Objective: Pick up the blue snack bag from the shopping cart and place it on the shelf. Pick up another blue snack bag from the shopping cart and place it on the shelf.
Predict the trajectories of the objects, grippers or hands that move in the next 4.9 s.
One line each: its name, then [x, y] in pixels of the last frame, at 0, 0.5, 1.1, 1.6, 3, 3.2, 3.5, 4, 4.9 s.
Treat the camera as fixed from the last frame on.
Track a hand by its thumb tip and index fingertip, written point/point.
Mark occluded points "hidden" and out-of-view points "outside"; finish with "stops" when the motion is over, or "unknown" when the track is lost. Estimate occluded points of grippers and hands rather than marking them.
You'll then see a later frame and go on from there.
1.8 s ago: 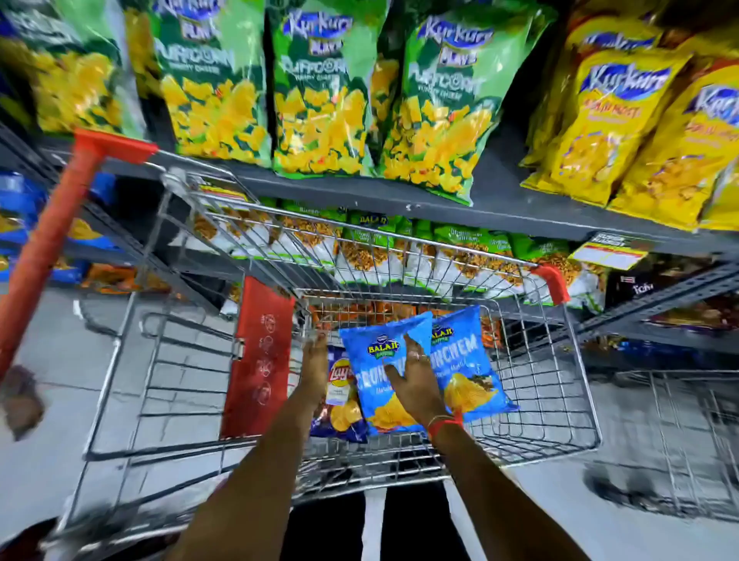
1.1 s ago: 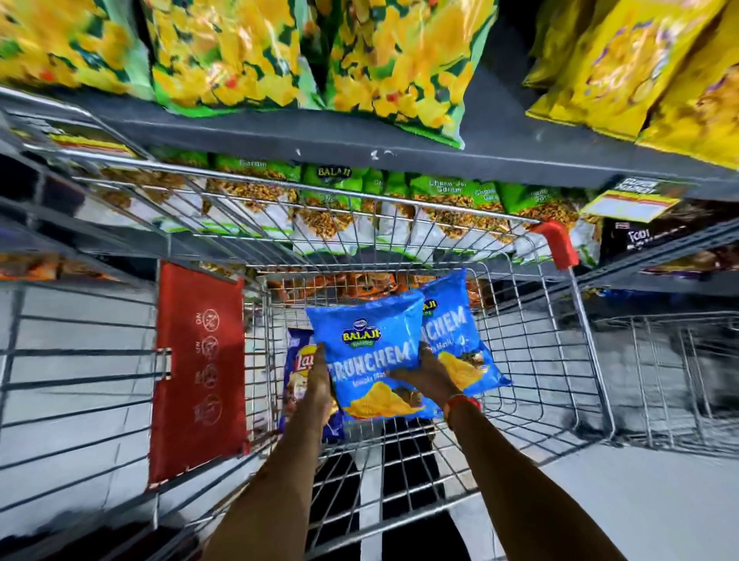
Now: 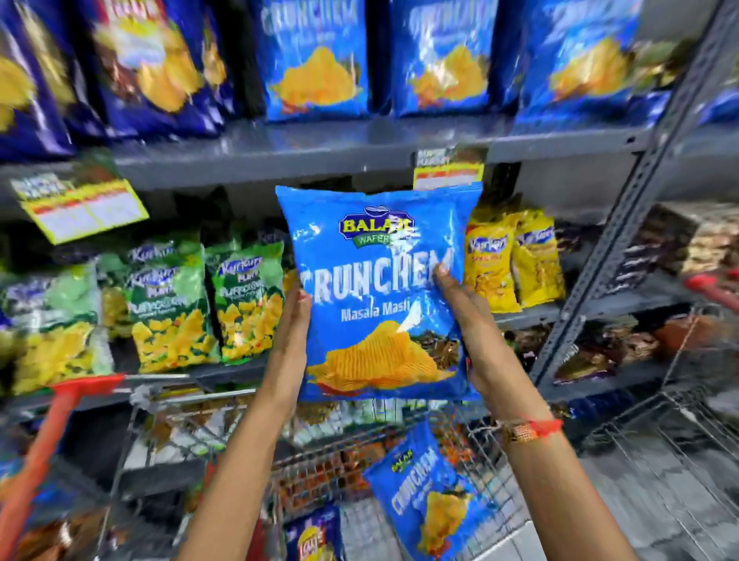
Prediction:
blue Balaji Crunchem snack bag: [380, 295] [422, 96] [428, 73] [431, 60] hidden hidden hidden [457, 78] [457, 78]
blue Balaji Crunchem snack bag: [427, 494] hidden hidden hidden [421, 468] [414, 460] [407, 437] [391, 340] outside
left hand: [309, 293]/[310, 272] [372, 25]/[381, 27] [424, 31]/[415, 18] [400, 26]/[389, 22] unknown
right hand: [431, 272]/[410, 272] outside/[482, 13] outside/[491, 23] [503, 8]/[523, 6] [433, 481]/[436, 468] [425, 471]/[429, 466] [429, 450]/[425, 444] [433, 343]/[424, 343] outside

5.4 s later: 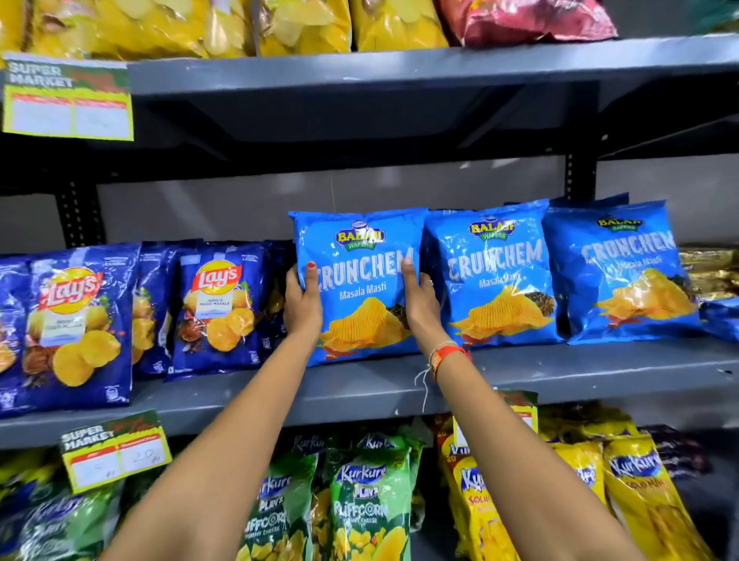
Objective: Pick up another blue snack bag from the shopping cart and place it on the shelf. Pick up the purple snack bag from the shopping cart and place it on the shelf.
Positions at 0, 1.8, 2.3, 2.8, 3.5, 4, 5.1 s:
purple Lay's snack bag: hidden outside outside outside [238, 538] [222, 320] [207, 314]
right hand: [409, 259]/[407, 269] outside outside outside [250, 548]/[245, 542] [228, 308]/[231, 299] [214, 327]/[259, 306]

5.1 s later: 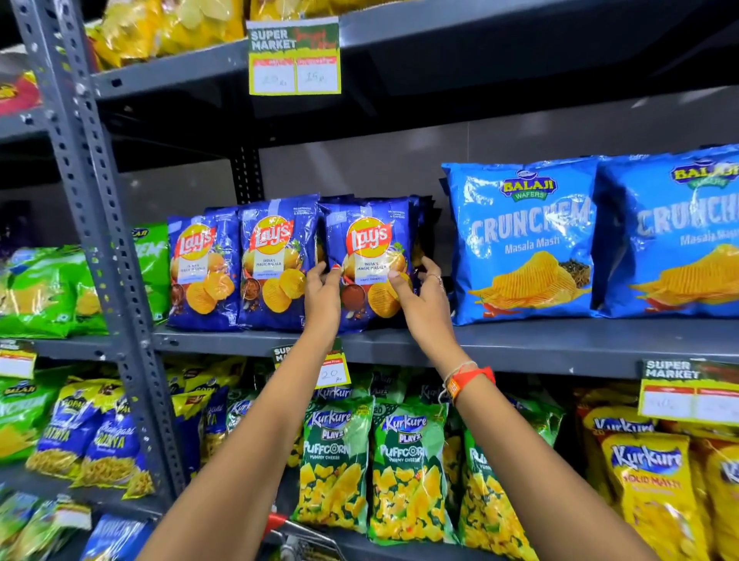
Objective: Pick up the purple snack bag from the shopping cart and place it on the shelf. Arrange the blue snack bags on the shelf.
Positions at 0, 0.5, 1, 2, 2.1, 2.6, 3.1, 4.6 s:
blue Balaji Crunchem snack bag: [681, 235] [681, 235] [681, 235] [687, 229] [688, 228] [701, 226] [706, 231] [706, 231]
left hand: [336, 269]/[325, 264] [341, 269]/[323, 271] [437, 235]/[416, 217] [674, 230]/[623, 230] [676, 233]/[628, 230] [697, 238]/[652, 228] [533, 249]/[503, 237] [367, 269]/[360, 257]
right hand: [391, 272]/[422, 257] [395, 276]/[418, 264] [563, 243]/[573, 221] outside outside outside [588, 273]/[608, 248] [449, 284]/[465, 260]

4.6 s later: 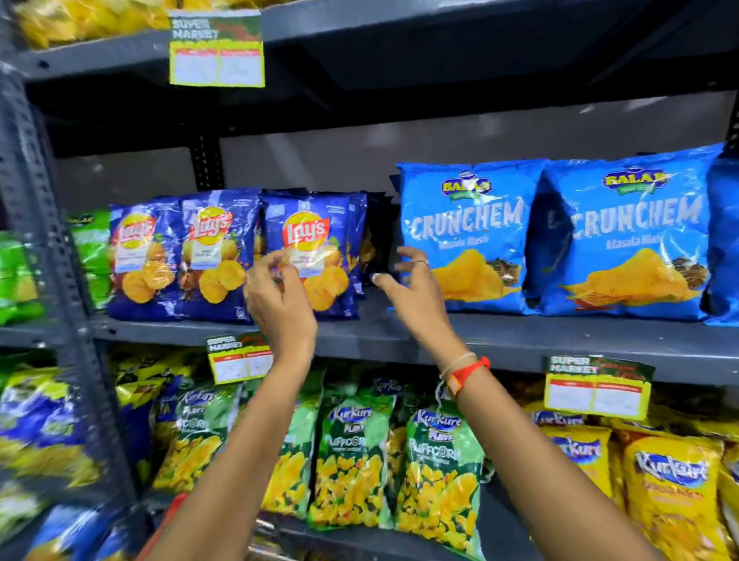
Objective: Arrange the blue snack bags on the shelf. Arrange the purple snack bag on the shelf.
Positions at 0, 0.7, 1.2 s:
left hand: [285, 262]/[286, 251] [277, 252]/[293, 276] [268, 257]/[285, 271]
right hand: [374, 279]/[395, 256] [309, 288]/[338, 261] [305, 288]/[335, 262]

